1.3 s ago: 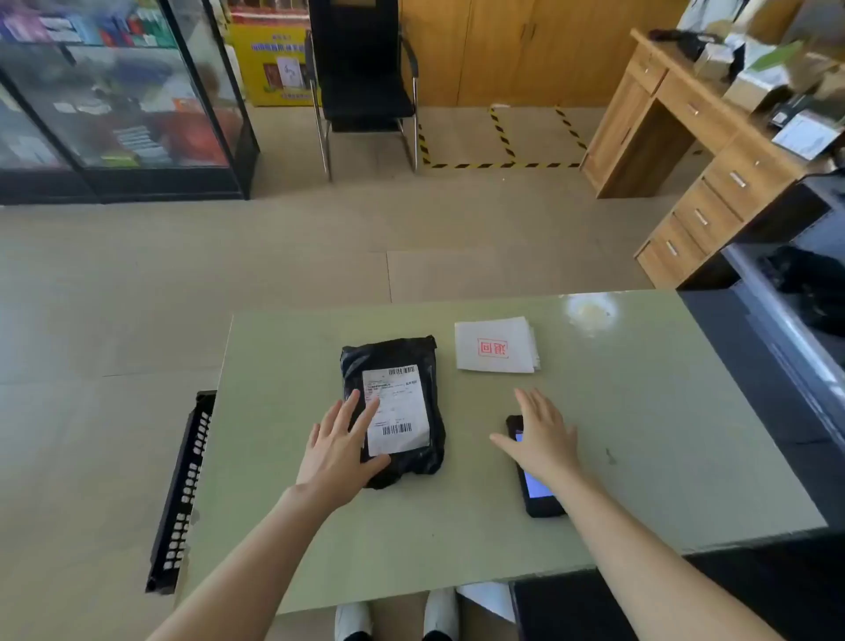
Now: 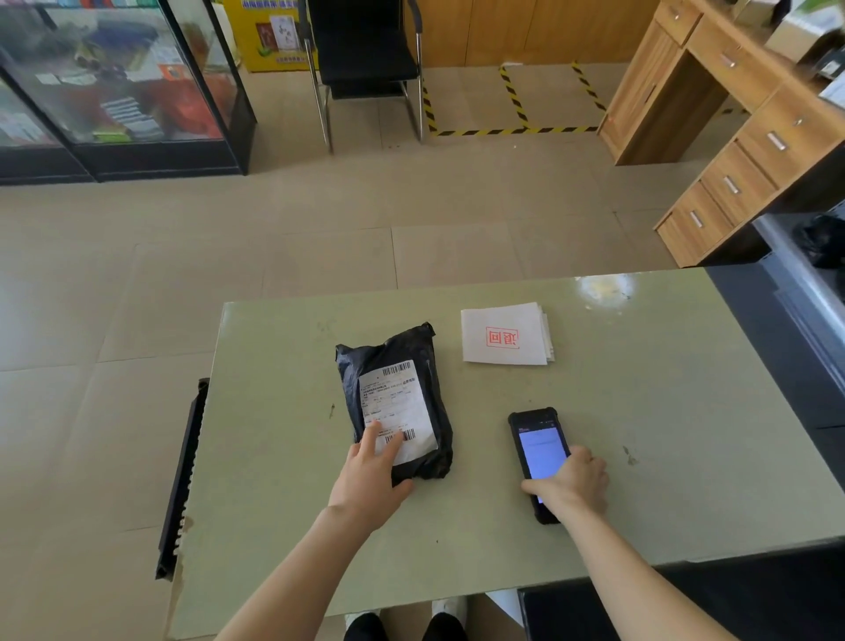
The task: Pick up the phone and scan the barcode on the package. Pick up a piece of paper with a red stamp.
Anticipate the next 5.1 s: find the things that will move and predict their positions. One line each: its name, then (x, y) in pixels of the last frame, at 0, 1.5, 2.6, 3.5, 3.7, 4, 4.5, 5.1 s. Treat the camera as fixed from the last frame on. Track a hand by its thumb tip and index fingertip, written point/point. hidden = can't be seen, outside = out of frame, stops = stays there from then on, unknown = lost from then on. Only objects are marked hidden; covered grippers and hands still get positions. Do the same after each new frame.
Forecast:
black plastic package: (395, 403) (369, 411) (375, 427) (388, 405) (382, 402) (380, 394) (394, 387) (387, 412)
black phone: (544, 460) (482, 489) (540, 472) stops
left hand: (413, 475)/(401, 427) (339, 451)/(380, 374) (343, 428)/(403, 373) (345, 414)/(345, 384) (378, 435)/(365, 402) (368, 429)/(355, 373) (376, 421)/(361, 363) (373, 406)/(347, 361)
right hand: (525, 489)/(570, 461) (497, 541)/(503, 455) (520, 503)/(563, 474) (448, 426)/(465, 402) (425, 428)/(440, 405) (412, 426)/(429, 406) (455, 359)/(478, 342) (491, 344)/(489, 353)

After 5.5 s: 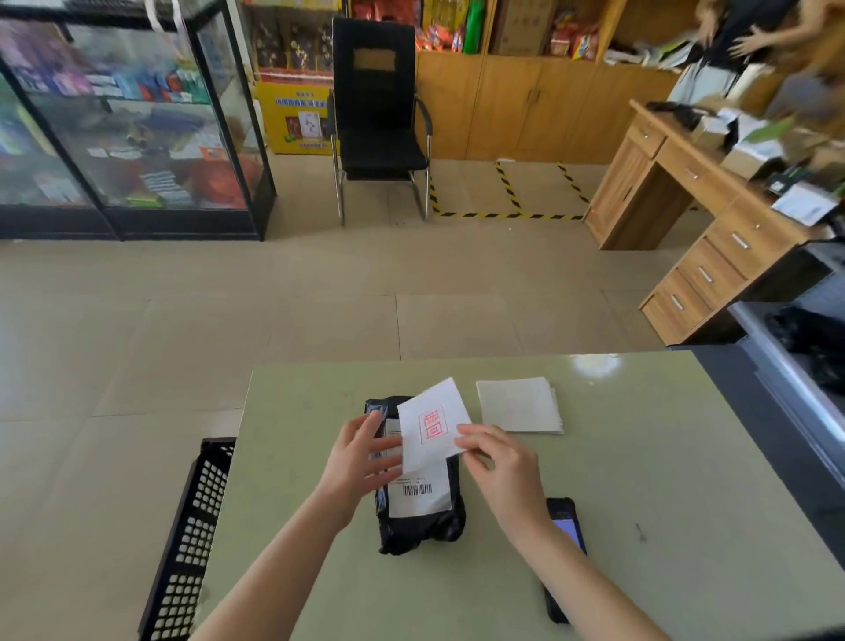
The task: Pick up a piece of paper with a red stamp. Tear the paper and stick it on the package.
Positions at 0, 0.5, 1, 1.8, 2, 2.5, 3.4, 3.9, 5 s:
black plastic package: (417, 486) (417, 486) (417, 486) (417, 486) (417, 486) (417, 486) (417, 486) (417, 486) (416, 469)
white label with red stamp: (433, 424) (392, 435) (412, 446) (458, 526) (459, 526) (458, 534) (435, 451) (421, 484) (336, 487)
translucent backing paper: hidden hidden hidden hidden hidden hidden (498, 457) (520, 500) (535, 507)
left hand: (384, 416)/(383, 418) (381, 462)/(351, 422) (407, 475)/(363, 423) (465, 489)/(474, 477) (467, 487)/(477, 478) (463, 488)/(470, 489) (387, 463)/(397, 463) (362, 467)/(373, 463) (298, 481)/(304, 477)
right hand: (466, 453)/(458, 447) (452, 468)/(446, 456) (479, 465)/(467, 470) (470, 476)/(462, 490) (470, 476)/(463, 490) (469, 483)/(460, 494) (510, 488)/(501, 491) (572, 508)/(565, 512) (410, 500)/(426, 459)

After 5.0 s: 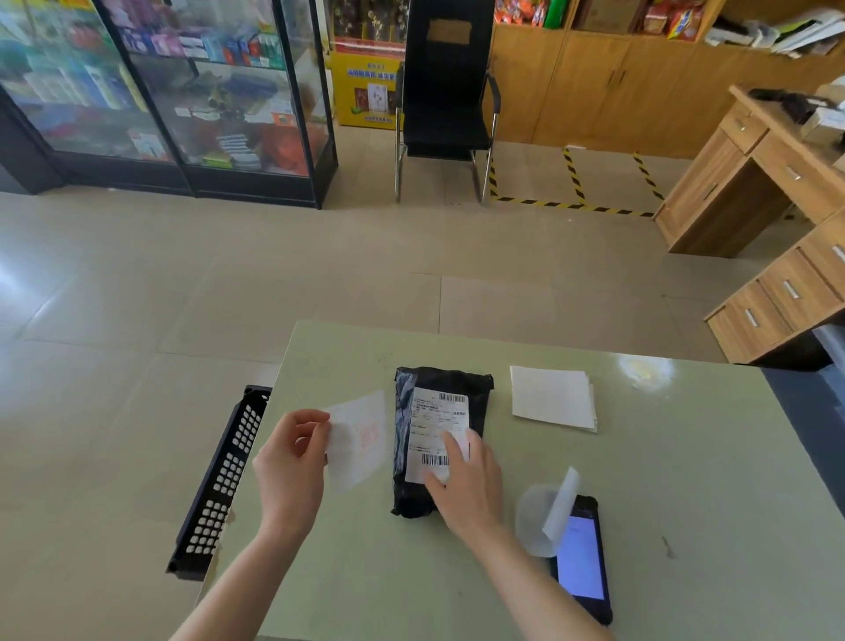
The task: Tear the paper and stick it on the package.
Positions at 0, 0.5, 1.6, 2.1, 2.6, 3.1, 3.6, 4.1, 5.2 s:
black plastic package: (437, 439) (438, 429) (455, 461) stops
white label with red stamp: (357, 439) (321, 441) (435, 403) (466, 414) (451, 445) (449, 449) stops
translucent backing paper: (545, 515) (545, 515) (545, 515) (545, 515) (545, 515) (545, 515) (545, 515) (545, 515) (490, 486)
left hand: (322, 426)/(328, 423) (293, 429)/(300, 423) (415, 426)/(415, 414) (441, 464)/(432, 432) (420, 446)/(422, 423) (415, 437)/(431, 421) (434, 464)/(432, 421) (452, 467)/(437, 433) (448, 487)/(446, 464)
right hand: (427, 466)/(448, 430) (399, 458)/(431, 412) (452, 398)/(430, 415) (482, 423)/(475, 402) (467, 457)/(461, 427) (467, 450)/(462, 440) (478, 454)/(488, 431) (454, 455)/(466, 423) (521, 493)/(517, 479)

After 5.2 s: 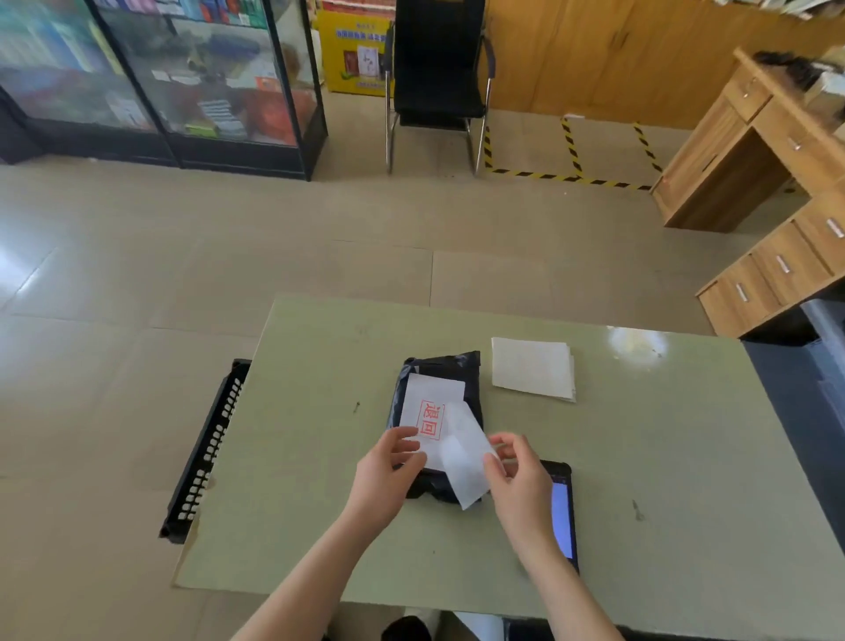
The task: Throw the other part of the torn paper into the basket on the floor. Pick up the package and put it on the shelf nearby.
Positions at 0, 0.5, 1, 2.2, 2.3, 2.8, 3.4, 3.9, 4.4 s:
black plastic package: (436, 424) (436, 424) (436, 424) (436, 424) (436, 424) (436, 424) (436, 424) (429, 427) (507, 441)
white label with red stamp: (430, 419) (430, 419) (430, 419) (430, 419) (430, 419) (430, 419) (430, 419) (428, 425) (507, 436)
translucent backing paper: (466, 453) (301, 451) (204, 442) (214, 506) (214, 506) (214, 506) hidden hidden hidden
left hand: (420, 452)/(419, 430) (232, 443)/(226, 424) (63, 454)/(57, 432) (103, 447)/(113, 440) (98, 446)/(109, 437) (143, 414)/(154, 406) (350, 443)/(350, 422) (400, 447)/(405, 401) (464, 463)/(480, 406)
right hand: (491, 457)/(488, 444) (266, 463)/(249, 448) (81, 470)/(66, 454) (178, 468)/(210, 459) (171, 470)/(198, 466) (186, 444)/(168, 435) (434, 440)/(469, 418) (433, 456)/(474, 434) (505, 498)/(551, 477)

